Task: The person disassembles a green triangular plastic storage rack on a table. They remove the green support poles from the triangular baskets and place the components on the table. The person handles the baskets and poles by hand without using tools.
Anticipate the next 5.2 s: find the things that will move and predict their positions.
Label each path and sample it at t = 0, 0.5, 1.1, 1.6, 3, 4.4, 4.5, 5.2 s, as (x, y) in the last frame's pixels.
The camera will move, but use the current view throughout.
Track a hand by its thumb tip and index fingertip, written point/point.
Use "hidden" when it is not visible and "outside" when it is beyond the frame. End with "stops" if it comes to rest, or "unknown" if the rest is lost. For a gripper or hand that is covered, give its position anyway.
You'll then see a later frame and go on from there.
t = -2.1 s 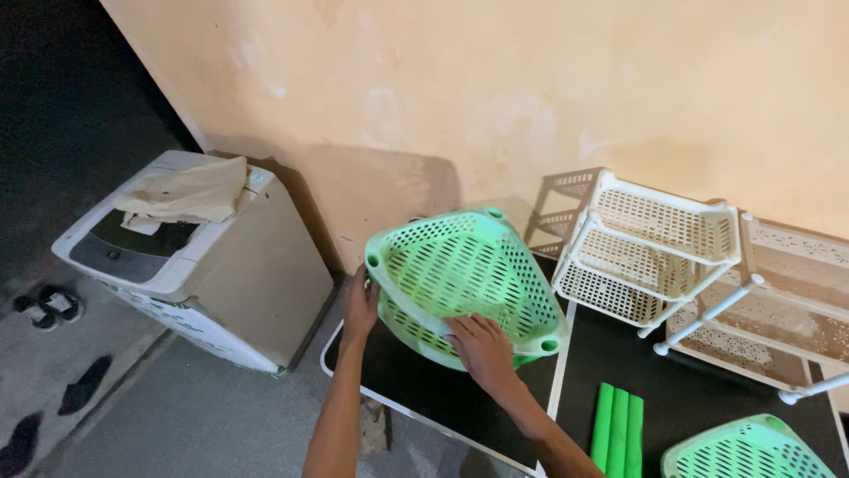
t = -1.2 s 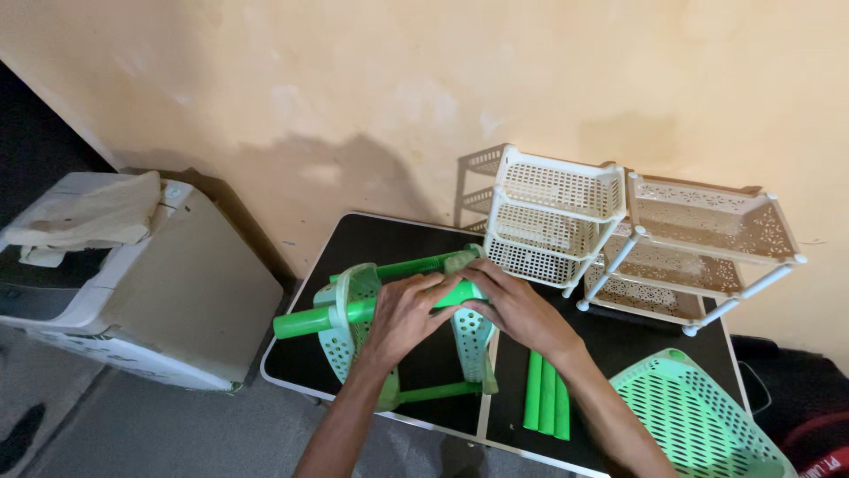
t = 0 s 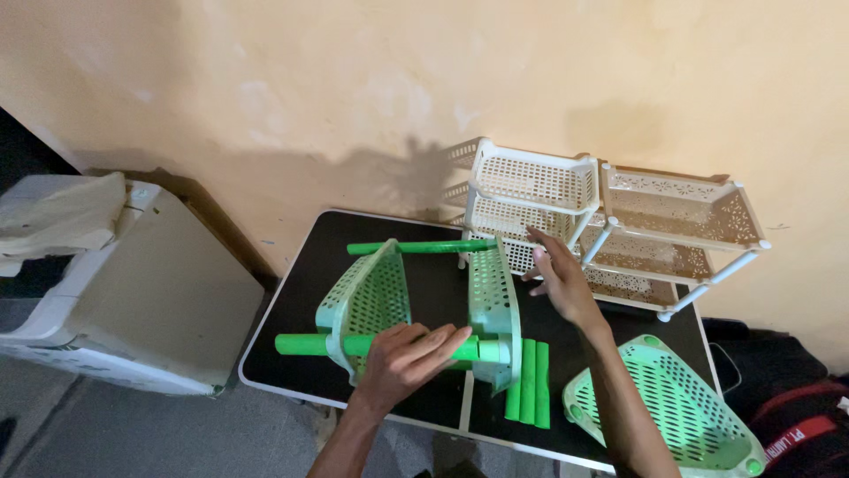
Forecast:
green triangular basket: (494, 308) (486, 353) (474, 346) (491, 347) (511, 364) (500, 329) (498, 327) (494, 355)
green triangular basket with legs: (365, 305) (351, 320) (328, 315) (356, 318) (387, 339) (372, 308) (370, 305) (368, 324)
green plastic pole: (429, 376) (419, 354) (416, 232) (442, 241) (461, 262) (445, 238) (441, 242) (427, 291)
green plastic pole: (442, 247) (436, 256) (412, 265) (417, 285) (423, 326) (426, 403) (420, 398) (445, 406)
left hand: (457, 350)/(469, 329) (445, 421)/(470, 406) (456, 302)/(446, 255) (479, 307)/(475, 263) (492, 341)/(484, 311) (466, 423)/(493, 415) (474, 423)/(486, 403) (471, 312)/(467, 269)
right hand: (536, 250)/(529, 229) (481, 264)/(476, 265) (468, 292)/(473, 264) (478, 308)/(490, 274) (505, 316)/(503, 265) (509, 256)/(500, 240) (507, 263)/(495, 241) (486, 314)/(479, 281)

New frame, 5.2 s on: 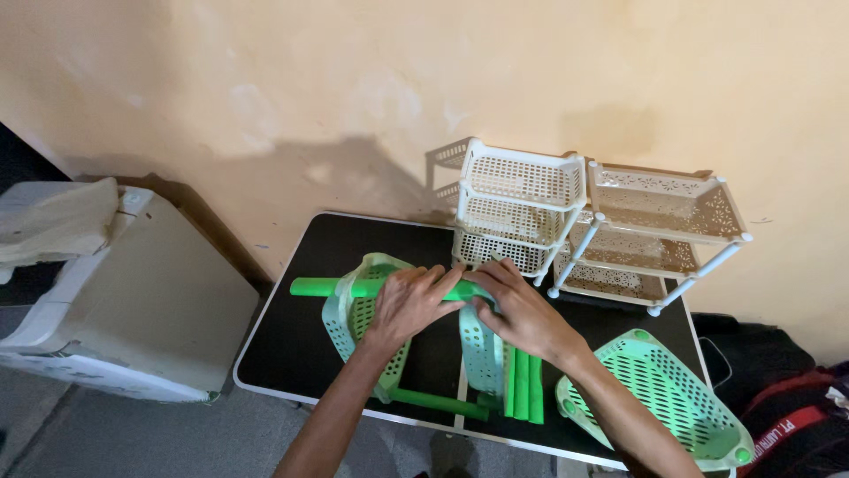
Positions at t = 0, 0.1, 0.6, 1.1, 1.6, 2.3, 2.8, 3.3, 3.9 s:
green triangular basket: (484, 348) (491, 352) (515, 361) (515, 337) (487, 335) (467, 311) (501, 278) (564, 270) (550, 305)
green triangular basket with legs: (361, 323) (366, 324) (379, 312) (370, 307) (350, 324) (351, 300) (352, 308) stops
green plastic pole: (418, 288) (416, 290) (396, 288) (277, 276) (266, 272) (273, 262) (272, 274) stops
green plastic pole: (438, 402) (439, 405) (446, 386) (414, 352) (363, 367) (344, 339) (350, 350) stops
left hand: (462, 307)/(457, 265) (463, 307)/(461, 263) (439, 297)/(430, 266) (290, 267)/(289, 270) (272, 260)/(277, 260) (278, 245)/(255, 233) (355, 230)/(359, 209) (472, 256)/(473, 235) (498, 294)/(524, 281)
right hand: (476, 308)/(468, 276) (489, 309)/(475, 274) (516, 311)/(499, 290) (553, 280)/(538, 268) (519, 277)/(524, 270) (504, 321)/(530, 268) (612, 263)/(614, 252) (687, 301)/(664, 294) (678, 337)/(674, 305)

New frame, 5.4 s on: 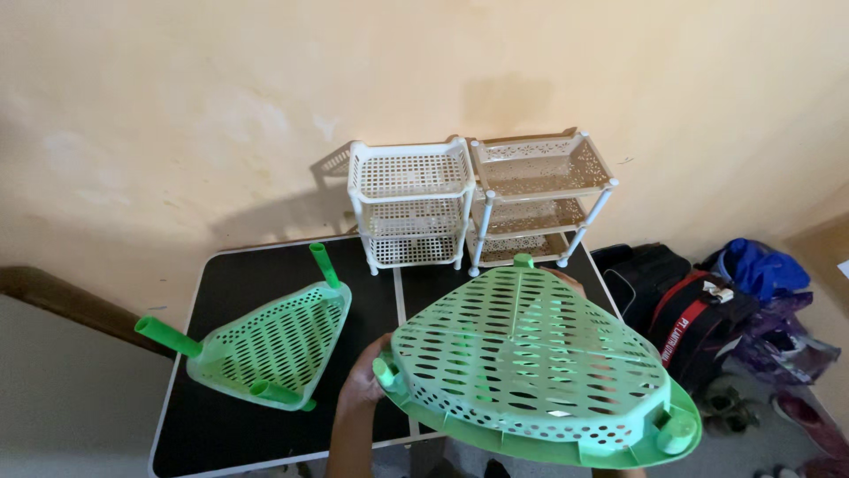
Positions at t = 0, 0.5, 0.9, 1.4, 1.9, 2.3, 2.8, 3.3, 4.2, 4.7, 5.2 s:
green triangular basket: (531, 365) (491, 356) (512, 354) (489, 330) (528, 333) (594, 350) (710, 372) (621, 324) (609, 342) (559, 325) (559, 325)
left hand: (393, 334)/(405, 336) (395, 385)/(414, 357) (418, 349)/(415, 317) (401, 323)/(378, 306) (444, 321)/(427, 305) (506, 320)/(489, 307) (624, 319)/(599, 288) (528, 339)/(514, 336) (535, 349)/(520, 342) (548, 315)/(542, 298) (350, 289)/(346, 275)
right hand: (599, 320)/(593, 300) (636, 325)/(597, 325) (625, 319)/(598, 306) (601, 297)/(586, 287) (609, 347)/(600, 339) (684, 370)/(678, 360) (665, 312)/(652, 299) (712, 320)/(733, 303) (687, 350)/(693, 342) (675, 329)/(682, 318) (477, 307)/(483, 288)

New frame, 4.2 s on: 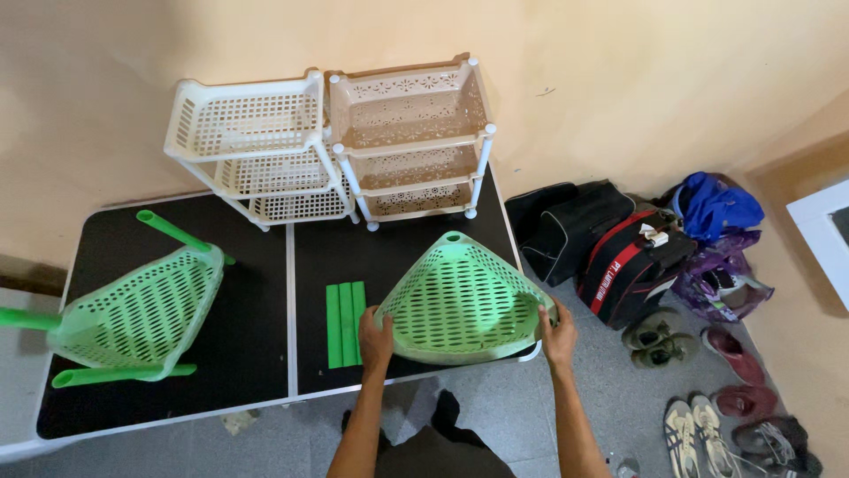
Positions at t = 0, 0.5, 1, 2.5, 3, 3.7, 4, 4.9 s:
green triangular basket: (460, 303) (410, 294) stops
green triangular basket with legs: (139, 316) (139, 316) (139, 316) (129, 312) outside outside outside (22, 376)
green plastic pole: (26, 319) (26, 319) (26, 319) (87, 294) outside (91, 215) (151, 268) (275, 288)
green plastic pole: (106, 376) (106, 376) hidden (78, 362) outside outside outside (0, 462)
left hand: (389, 313)/(377, 305) (372, 288)/(366, 270) (74, 298)/(65, 281) outside outside outside outside (63, 394)/(51, 299)
right hand: (541, 305)/(551, 295) (504, 296)/(516, 282) (291, 286)/(302, 263) (85, 380)/(73, 369) outside outside outside (73, 352)/(88, 311)

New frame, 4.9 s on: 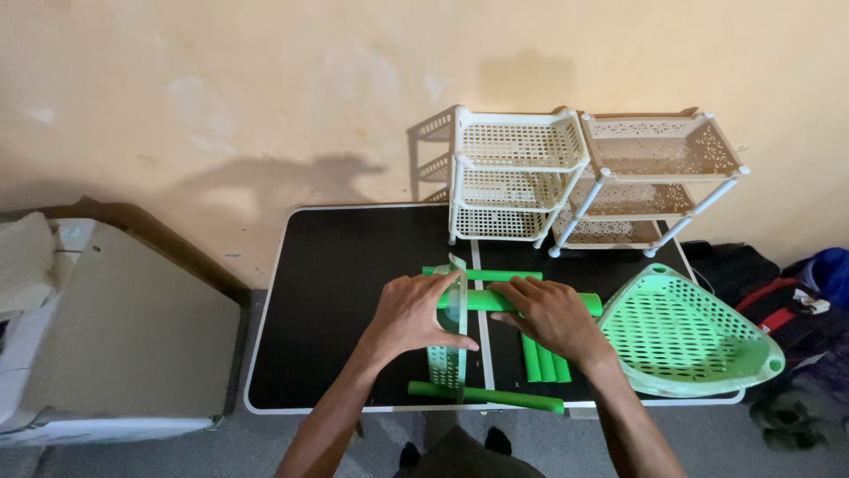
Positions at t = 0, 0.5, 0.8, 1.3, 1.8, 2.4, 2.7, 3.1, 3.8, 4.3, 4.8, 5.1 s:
green triangular basket with legs: (448, 332) (460, 327) (459, 326) (456, 330) (458, 319) (432, 296) (421, 298) (420, 301) (412, 311) stops
green plastic pole: (531, 303) (549, 314) (545, 316) (545, 316) (547, 306) (581, 294) (546, 304) (495, 315) (438, 294) (416, 260) (482, 280) (551, 252)
green plastic pole: (515, 398) (519, 397) (509, 391) (506, 400) (524, 383) (518, 329) (493, 324) (474, 330) (471, 341) stops
left hand: (475, 355)/(457, 272) (485, 366)/(471, 284) (481, 367)/(470, 289) (480, 365)/(470, 287) (469, 353)/(449, 273) (378, 321)/(367, 282) (355, 332)/(354, 296) (361, 338)/(359, 306) (339, 315)/(348, 308) (430, 282)/(442, 266) (481, 304)/(492, 282) (519, 284)/(521, 251)
right hand: (494, 320)/(497, 287) (486, 327)/(488, 297) (485, 329)/(490, 302) (484, 327)/(486, 299) (495, 305)/(493, 281) (534, 298)/(539, 267) (505, 305)/(506, 280) (461, 324)/(456, 290) (459, 338)/(426, 319) (471, 329)/(427, 306) (523, 307)/(492, 280) (527, 325)/(542, 270)

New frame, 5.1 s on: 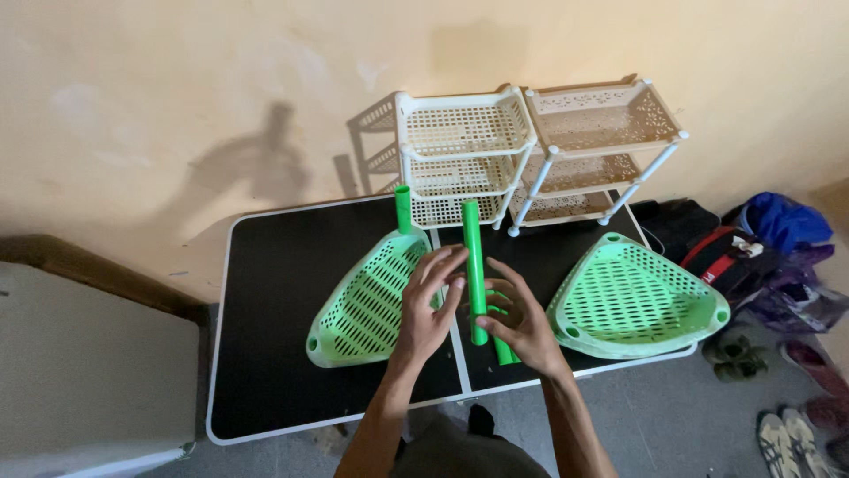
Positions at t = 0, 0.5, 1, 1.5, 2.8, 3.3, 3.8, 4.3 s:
green triangular basket with legs: (371, 305) (371, 305) (371, 305) (371, 305) (377, 301) (335, 271) (348, 279) (395, 302)
green plastic pole: (475, 272) (539, 288) (518, 303) (522, 301) (457, 349) stops
green plastic pole: (431, 337) (431, 337) (431, 337) (431, 337) (433, 322) (400, 270) (420, 229) (444, 248)
left hand: (464, 286)/(461, 252) (522, 310)/(516, 293) (491, 318)/(488, 310) (493, 320)/(487, 312) (402, 356)/(398, 346) (322, 333)/(318, 313) (379, 329)/(313, 277) (399, 333)/(353, 275)
right hand: (477, 325)/(487, 267) (526, 336)/(532, 301) (500, 350)/(502, 328) (501, 360)/(500, 332) (422, 343)/(421, 331) (373, 318)/(367, 306) (391, 258)/(376, 262) (413, 285)/(396, 286)

